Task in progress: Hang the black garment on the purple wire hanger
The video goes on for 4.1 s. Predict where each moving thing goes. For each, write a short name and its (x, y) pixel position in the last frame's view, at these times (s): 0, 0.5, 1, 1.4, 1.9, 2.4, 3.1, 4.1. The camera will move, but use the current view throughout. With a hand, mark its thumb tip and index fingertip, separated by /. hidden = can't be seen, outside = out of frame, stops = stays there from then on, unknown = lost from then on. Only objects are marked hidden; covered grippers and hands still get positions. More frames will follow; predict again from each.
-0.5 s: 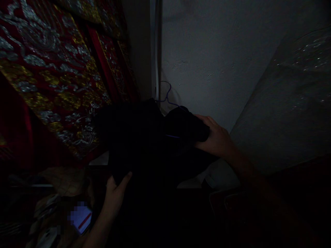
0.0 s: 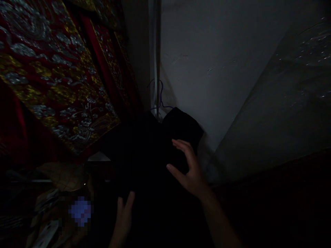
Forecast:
black garment: (147, 169) (145, 175) (152, 169) (153, 167) (156, 170) (145, 168) (153, 211) (145, 188)
left hand: (138, 194)/(136, 186) (142, 205)/(135, 195) (153, 181)/(150, 173) (159, 178)/(161, 181) (156, 131)/(158, 124) (99, 126)/(101, 131) (151, 168)/(152, 170) (124, 174)/(126, 174)
right hand: (169, 165)/(173, 143) (163, 166)/(162, 172) (157, 177)/(157, 184) (163, 143)/(163, 145) (165, 127)/(165, 131) (161, 158)/(163, 162) (151, 183)/(153, 171) (175, 122)/(173, 120)

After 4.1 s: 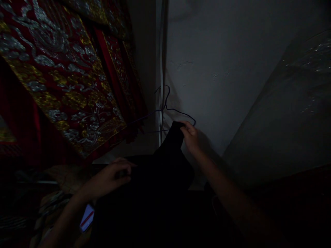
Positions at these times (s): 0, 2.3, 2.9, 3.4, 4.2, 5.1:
black garment: (150, 193) (179, 168) (151, 201) (149, 157) (160, 170) (160, 169)
purple wire hanger: (161, 119) (181, 101) (138, 162) (159, 102) (164, 124) (164, 124)
left hand: (129, 177)/(131, 178) (121, 120)/(125, 117) (139, 165)/(138, 176) (128, 154)/(135, 146) (160, 177)/(164, 177) (162, 131)/(148, 129)
right hand: (180, 127)/(178, 125) (234, 122)/(223, 126) (180, 153)/(176, 148) (207, 105)/(201, 112) (171, 173)/(171, 168) (157, 185)/(158, 191)

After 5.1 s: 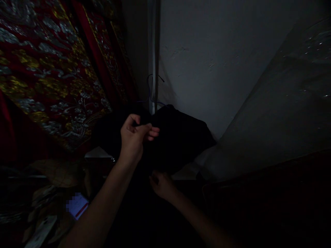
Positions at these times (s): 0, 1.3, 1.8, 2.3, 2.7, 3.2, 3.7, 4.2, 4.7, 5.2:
black garment: (153, 162) (159, 158) (152, 168) (142, 199) (141, 200) (147, 190) (139, 182) (146, 175) (155, 164) (150, 164)
left hand: (153, 123)/(139, 122) (152, 148)/(149, 131) (127, 119)/(126, 113) (139, 158)/(133, 140) (144, 159)/(151, 142) (140, 163)/(136, 161) (121, 158)/(117, 163) (126, 121)/(129, 114) (128, 112)/(129, 109) (121, 120)/(121, 114)
right hand: (150, 177)/(151, 182) (201, 100)/(199, 106) (192, 147)/(194, 147) (147, 151)/(140, 155) (154, 181)/(147, 178) (183, 131)/(175, 129) (174, 121)/(177, 130) (177, 132)/(175, 133) unknown

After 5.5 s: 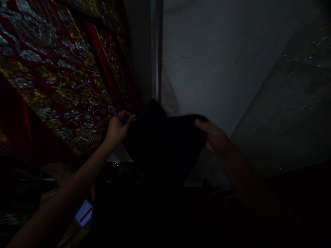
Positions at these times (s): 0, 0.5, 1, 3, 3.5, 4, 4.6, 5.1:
black garment: (160, 162) (129, 191) (159, 161) (138, 175) (137, 168) (155, 168) (154, 170) (148, 171)
purple wire hanger: (127, 120) (126, 142) (177, 109) (158, 119) stops
left hand: (136, 116)/(134, 118) (144, 121)/(155, 130) (122, 148)/(130, 145) (129, 234)/(135, 203) (118, 189)/(100, 187) (158, 185)/(162, 182) (157, 190)/(158, 184) (159, 188)/(156, 191)
right hand: (189, 119)/(177, 118) (161, 146)/(160, 131) (207, 120)/(202, 122) (154, 177)/(151, 178) (163, 180)/(164, 187) (160, 183)/(161, 192) (159, 185)/(162, 193) (166, 156)/(169, 163)

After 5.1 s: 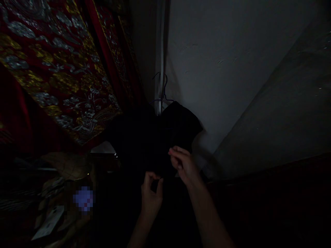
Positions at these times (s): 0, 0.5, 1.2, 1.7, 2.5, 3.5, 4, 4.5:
black garment: (150, 162) (151, 157) (155, 166) (144, 173) (160, 186) (176, 194) (145, 187) (147, 180)
left hand: (161, 178)/(158, 180) (156, 165)/(155, 162) (160, 123)/(163, 123) (98, 146)/(97, 151) (176, 157)/(175, 160) (165, 172)/(160, 171) (127, 157)/(133, 156) (111, 140)/(116, 142)
right hand: (169, 147)/(172, 154) (167, 121)/(167, 127) (162, 125)/(165, 130) (164, 160)/(166, 167) (173, 176)/(164, 168) (202, 147)/(205, 146) (183, 118)/(178, 114) (183, 125)/(186, 133)

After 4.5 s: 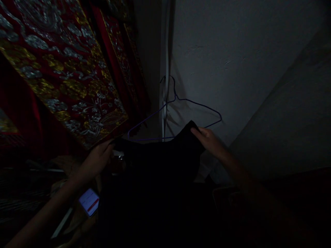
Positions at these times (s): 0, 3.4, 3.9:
black garment: (153, 186) (160, 203) (153, 156)
purple wire hanger: (174, 120) (141, 171) (143, 102)
left hand: (117, 144)/(121, 145) (122, 185)/(134, 161) (114, 115)/(115, 103)
right hand: (189, 130)/(192, 137) (185, 148)/(179, 142) (205, 102)/(202, 110)

